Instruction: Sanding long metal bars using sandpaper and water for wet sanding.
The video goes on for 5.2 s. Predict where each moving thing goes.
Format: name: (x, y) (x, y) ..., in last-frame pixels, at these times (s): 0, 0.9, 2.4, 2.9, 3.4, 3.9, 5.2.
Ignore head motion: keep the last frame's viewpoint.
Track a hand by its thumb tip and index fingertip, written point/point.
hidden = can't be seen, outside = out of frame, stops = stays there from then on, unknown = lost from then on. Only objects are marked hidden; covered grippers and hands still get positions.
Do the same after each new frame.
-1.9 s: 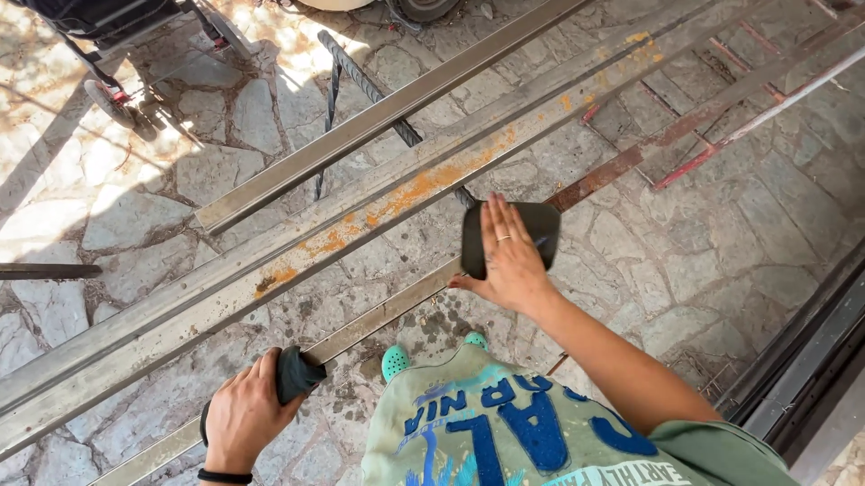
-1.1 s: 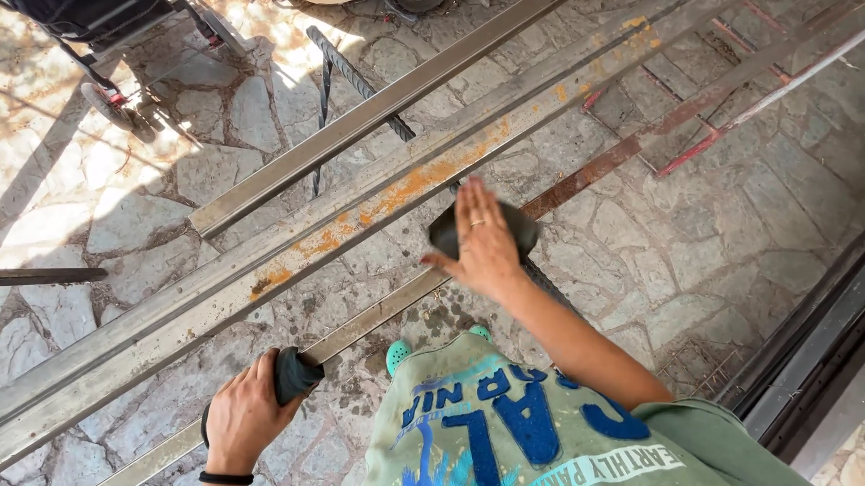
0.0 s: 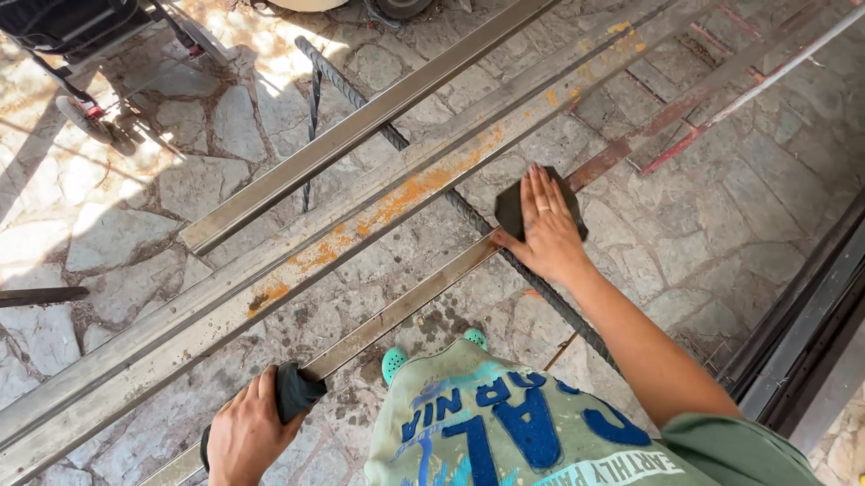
dark sandpaper sheet: (539, 211) (499, 212) (505, 232) (448, 276) (477, 247) (519, 210) (499, 235)
dark green rag: (284, 398) (282, 399) (336, 369) stops
left hand: (307, 406)/(273, 370) (312, 403)/(274, 388) (346, 368)/(298, 340) (346, 362)/(296, 335) (347, 364)/(298, 335) (344, 361)/(294, 334) (336, 365)/(293, 339)
right hand: (491, 236)/(523, 173) (438, 239)/(474, 176) (450, 223)/(488, 184) (395, 313)/(439, 245) (421, 261)/(484, 217) (466, 200)/(529, 174) (445, 287)/(469, 205)

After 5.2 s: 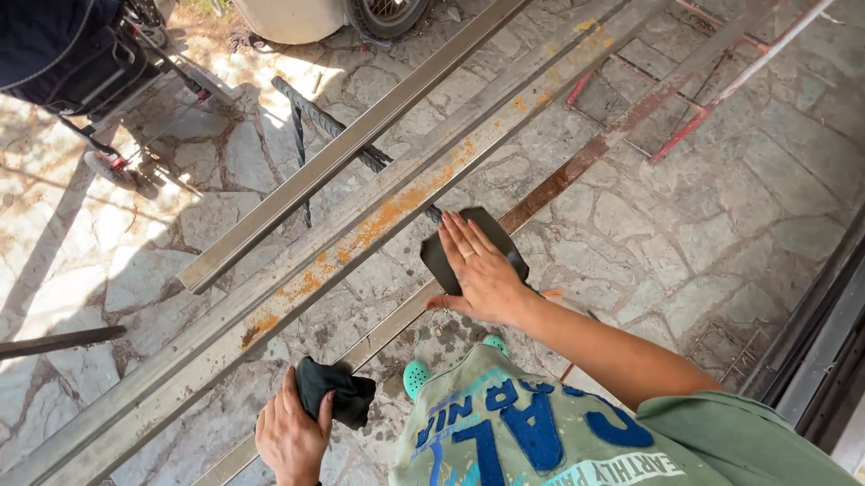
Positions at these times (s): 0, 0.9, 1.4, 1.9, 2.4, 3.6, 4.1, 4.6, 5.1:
dark sandpaper sheet: (473, 252) (488, 287) (511, 257) (474, 232) (490, 241) (520, 215) (454, 257) (410, 320) (467, 272)
left hand: (332, 392)/(289, 370) (334, 389)/(287, 369) (338, 386)/(290, 368) (340, 383)/(290, 364) (342, 392)/(296, 368) (336, 394)/(288, 373) (336, 391)/(291, 372) (341, 391)/(293, 371) (361, 404)/(308, 364)
right hand: (425, 309)/(440, 226) (434, 338)/(451, 254) (451, 288)/(481, 216) (417, 268)/(452, 201) (446, 260)/(479, 204) (467, 241)/(507, 188) (394, 291)/(429, 224) (357, 371)/(387, 292) (411, 285)/(464, 237)

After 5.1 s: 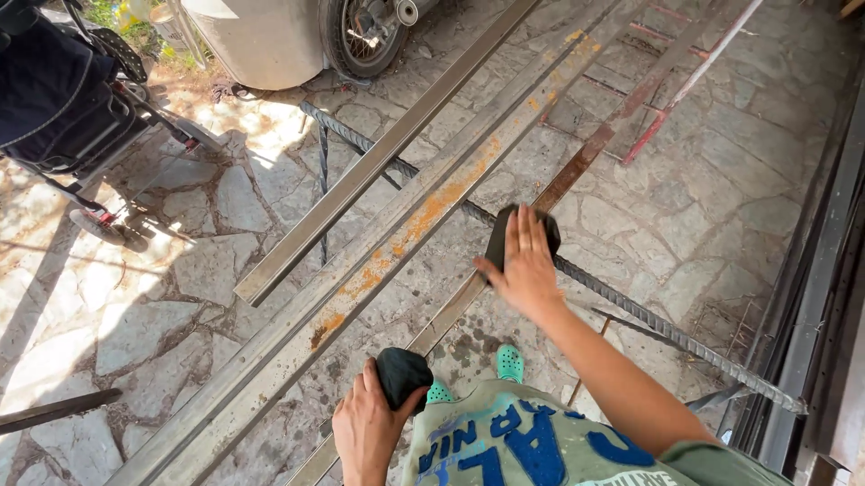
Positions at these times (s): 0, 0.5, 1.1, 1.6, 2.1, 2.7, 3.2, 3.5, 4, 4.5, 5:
dark sandpaper sheet: (522, 240) (523, 217) (537, 225) (574, 164) (537, 242) (557, 202) (493, 251) (529, 228) (485, 244) (465, 296) (500, 250)
right hand: (473, 257)/(512, 211) (473, 243)/(505, 187) (481, 254)/(516, 199) (529, 186)/(563, 144) (522, 308)/(496, 235) (524, 252)/(526, 184) (451, 311)/(461, 237) (492, 267)/(515, 204) (430, 287)/(464, 216) (424, 348)/(439, 276) (455, 296)/(473, 230)

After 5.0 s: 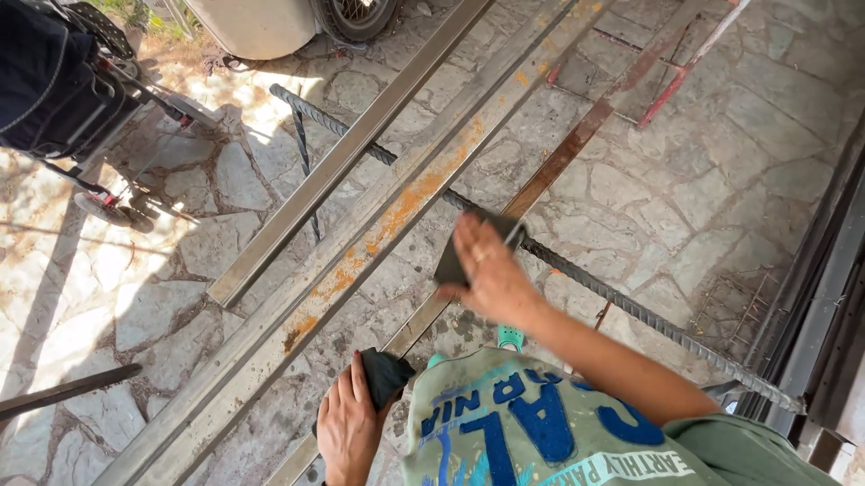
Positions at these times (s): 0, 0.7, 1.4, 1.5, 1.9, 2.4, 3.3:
dark sandpaper sheet: (477, 247) (568, 161) (694, 136) (690, 143) (687, 158) (716, 191) (482, 240)
dark green rag: (380, 379) (472, 268) (577, 190) (511, 245) (397, 364) (535, 228) outside
left hand: (401, 390)/(354, 353) (515, 281)/(474, 236) (552, 177)/(530, 138) (486, 245)/(460, 198) (453, 365)/(408, 333) (585, 226)/(562, 186) outside/(269, 462)
right hand: (431, 295)/(448, 227) (577, 171)/(570, 161) (698, 153)/(718, 146) (723, 133)/(733, 140) (718, 152)/(721, 173) (748, 170)/(717, 148) (514, 220)/(481, 217)

